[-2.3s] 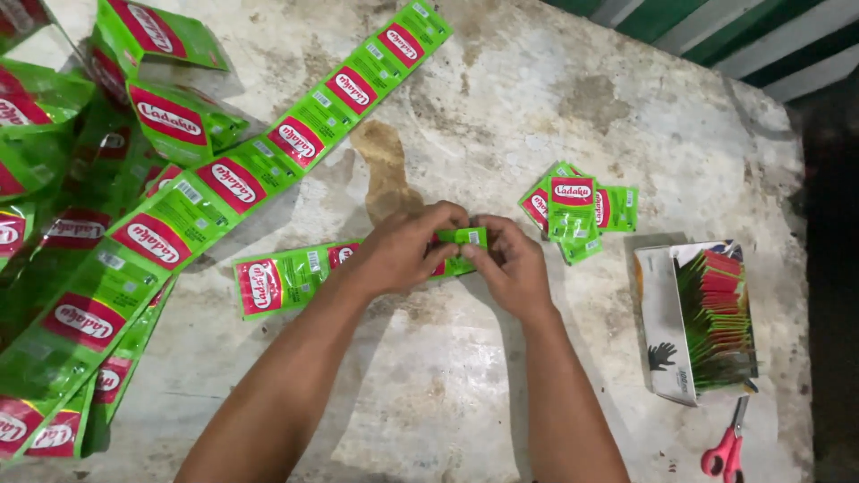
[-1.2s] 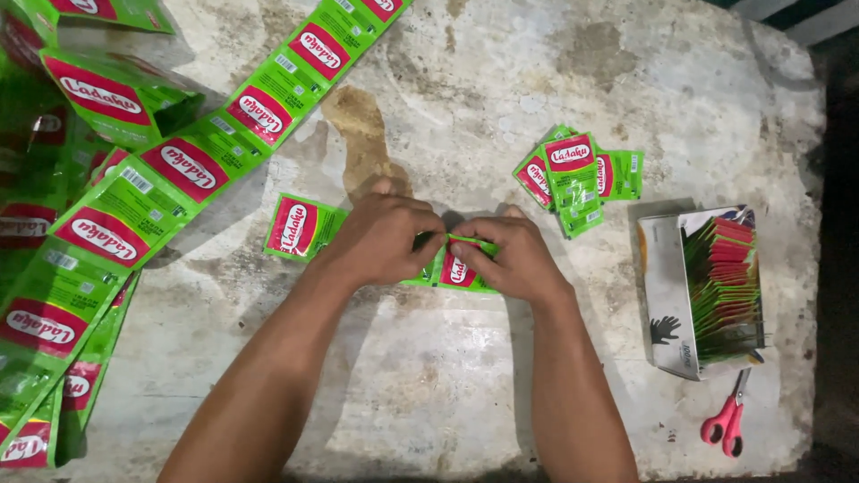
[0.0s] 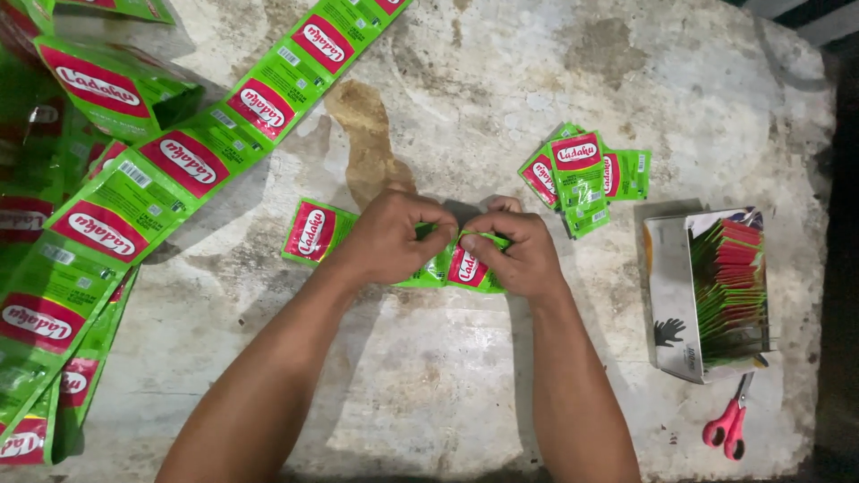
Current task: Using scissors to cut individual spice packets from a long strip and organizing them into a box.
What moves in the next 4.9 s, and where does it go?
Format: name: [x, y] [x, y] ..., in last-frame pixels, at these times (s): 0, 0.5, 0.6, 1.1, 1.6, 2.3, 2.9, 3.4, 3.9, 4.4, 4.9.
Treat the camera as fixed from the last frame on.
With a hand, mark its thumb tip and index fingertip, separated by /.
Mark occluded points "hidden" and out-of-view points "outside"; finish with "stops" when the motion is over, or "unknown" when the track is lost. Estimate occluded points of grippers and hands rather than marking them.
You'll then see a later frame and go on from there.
short strip of green spice packets: [407, 259] [399, 250] [397, 251] [399, 251] [397, 251] [360, 243] [358, 244] [372, 242] [433, 201] [439, 245] [444, 257]
single green spice packet: hidden hidden hidden hidden hidden [475, 254] [530, 239] [558, 203] stops
left hand: [451, 232]/[456, 243] [445, 270]/[428, 246] [446, 268]/[425, 251] [443, 258]/[441, 248] [439, 257]/[443, 245] [442, 256]/[442, 238] [440, 256]/[442, 238] [431, 241]/[448, 218] [425, 199]/[432, 177] [438, 221]/[430, 232] [446, 225]/[447, 239]
right hand: [464, 243]/[465, 238] [451, 271]/[457, 262] [449, 272]/[453, 262] [450, 264]/[456, 255] [452, 266]/[459, 255] [456, 271]/[462, 264] [505, 243]/[507, 230] [552, 200]/[561, 195] [496, 200]/[504, 207] [454, 226]/[456, 210] [457, 228]/[453, 231]

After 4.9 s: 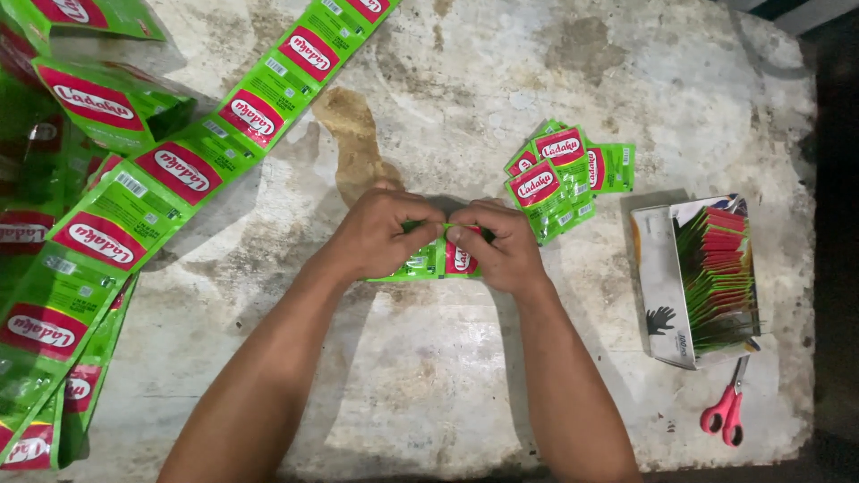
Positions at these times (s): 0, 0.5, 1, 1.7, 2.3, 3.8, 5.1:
short strip of green spice packets: [438, 258] [438, 258] [439, 253] [433, 255] [422, 253] [416, 246] [412, 236]
single green spice packet: hidden hidden hidden hidden [471, 249] [471, 246] [566, 202]
left hand: [439, 227]/[440, 240] [437, 224]/[452, 229] [435, 223]/[448, 226] [442, 260]/[439, 257] [445, 246]/[450, 249] [439, 255]/[446, 249] [410, 240]/[423, 230]
right hand: [449, 229]/[445, 232] [453, 227]/[448, 230] [456, 222]/[451, 226] [442, 265]/[451, 254] [452, 253]/[455, 248] [448, 262]/[453, 253] [570, 198]/[594, 176]

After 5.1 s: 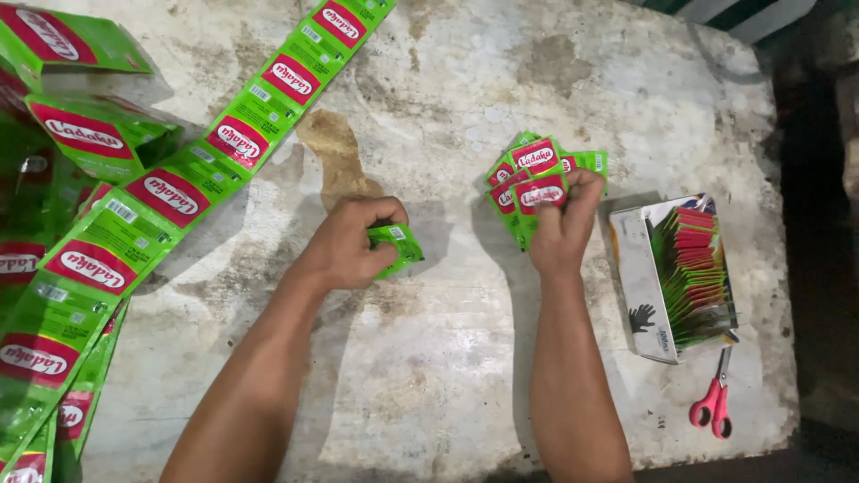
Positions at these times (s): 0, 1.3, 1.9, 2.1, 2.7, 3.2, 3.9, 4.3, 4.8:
short strip of green spice packets: [395, 247] [504, 199] [520, 205] stops
long strip of green spice packets: [132, 231] [133, 233] [123, 297] [124, 311] [144, 254] [140, 259] [134, 306] stops
left hand: [392, 251]/[403, 240] [317, 116]/[238, 52] [293, 267]/[329, 213] [388, 249]/[390, 228] [411, 246]/[417, 252] [408, 244]/[419, 253] [404, 279]/[394, 280] [406, 266]/[407, 271] [406, 266]/[412, 269]
right hand: [544, 202]/[563, 181] [484, 200]/[488, 194] [411, 257]/[412, 217] [419, 251]/[419, 237] [419, 263]/[419, 264] [418, 260]/[418, 264] [414, 279]/[419, 273] [414, 269]/[412, 266] [415, 267]/[413, 267]

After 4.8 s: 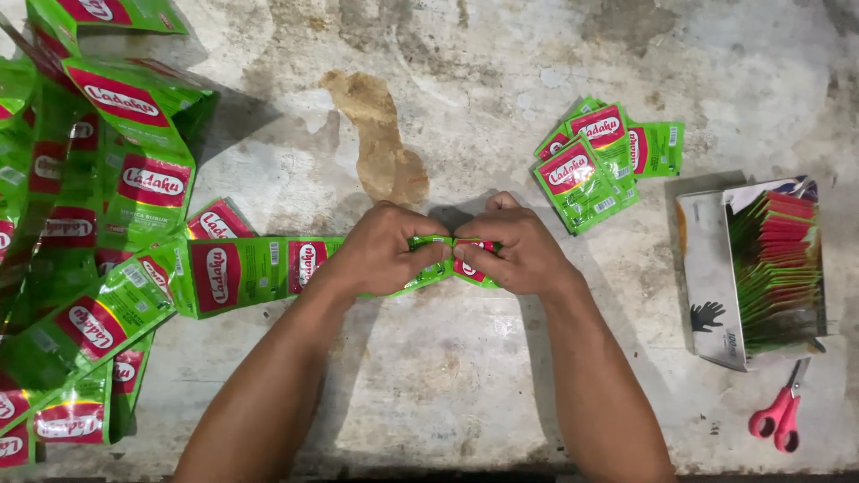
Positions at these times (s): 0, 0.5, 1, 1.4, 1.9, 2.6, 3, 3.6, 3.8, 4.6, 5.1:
long strip of green spice packets: [183, 276] [185, 277] [189, 275] [193, 278] [176, 292] [185, 278] [177, 282] [183, 277] [186, 278] [188, 284] [201, 278]
single green spice packet: hidden hidden hidden hidden hidden hidden hidden [480, 257] [482, 257] [593, 177] [557, 201]
left hand: [449, 248]/[454, 253] [449, 250]/[458, 251] [450, 250]/[461, 250] [448, 241]/[462, 241] [446, 287]/[423, 273] [452, 262]/[453, 259] [444, 284]/[446, 271] [450, 279]/[458, 266] [448, 277]/[457, 266] [427, 262]/[439, 239] [445, 222]/[448, 193]
right hand: [457, 250]/[456, 249] [457, 247]/[458, 250] [457, 247]/[457, 249] [460, 242]/[458, 240] [465, 274]/[469, 257] [459, 260]/[462, 259] [457, 285]/[468, 268] [454, 276]/[463, 273] [457, 274]/[462, 271] [566, 158]/[634, 146] [471, 213]/[473, 204]

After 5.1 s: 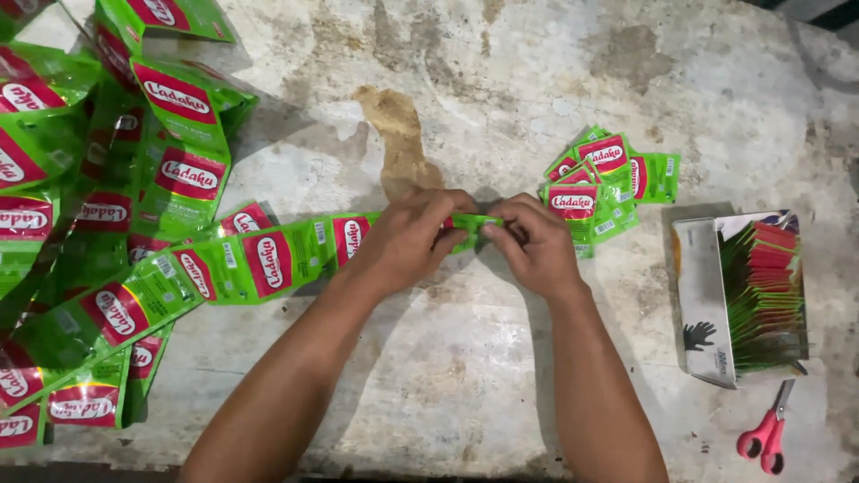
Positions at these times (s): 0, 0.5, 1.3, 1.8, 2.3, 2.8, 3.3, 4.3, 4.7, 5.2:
long strip of green spice packets: [231, 268] [258, 248] [259, 227] [277, 214] [247, 228] [246, 229] [249, 228] [247, 224] [245, 229] [258, 220]
left hand: [462, 231]/[468, 203] [463, 230]/[462, 221] [465, 279]/[441, 282] [470, 263]/[458, 280] [470, 300]/[443, 290] [471, 297]/[417, 288] [468, 297]/[416, 289] [461, 294]/[423, 287] [459, 301]/[429, 296] [463, 292]/[453, 290]
right hand: [487, 224]/[489, 216] [477, 240]/[494, 197] [472, 284]/[483, 294] [473, 277]/[490, 291] [466, 302]/[486, 296] [462, 294]/[485, 300] [459, 292]/[480, 299] [464, 300]/[479, 291] [461, 298]/[473, 298] [465, 284]/[464, 282]

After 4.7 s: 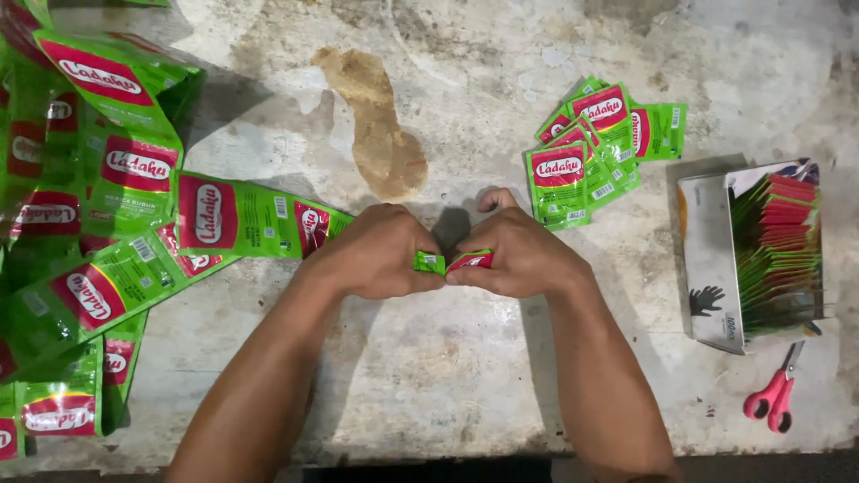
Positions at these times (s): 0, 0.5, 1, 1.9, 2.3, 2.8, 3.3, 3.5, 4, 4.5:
long strip of green spice packets: [201, 225] [213, 214] [214, 208] [153, 276] [215, 256] [145, 250] [163, 253] [164, 254] [156, 235] [161, 232]
single green spice packet: [470, 260] [481, 251] [548, 218] [544, 168] stops
left hand: [444, 285]/[413, 282] [448, 275]/[438, 274] [434, 228]/[434, 221] [417, 213]/[430, 186] [412, 186]/[412, 170] [438, 232]/[431, 229] [440, 228]/[449, 236] [443, 237]/[448, 236] [440, 259]/[403, 268] [442, 249]/[402, 259]
right hand: [447, 281]/[460, 279] [451, 267]/[449, 264] [502, 216]/[504, 215] [439, 235]/[457, 184] [496, 180]/[508, 156] [453, 238]/[456, 218] [449, 237]/[459, 256] [448, 255]/[460, 252] [437, 257]/[469, 267] [445, 253]/[449, 260]

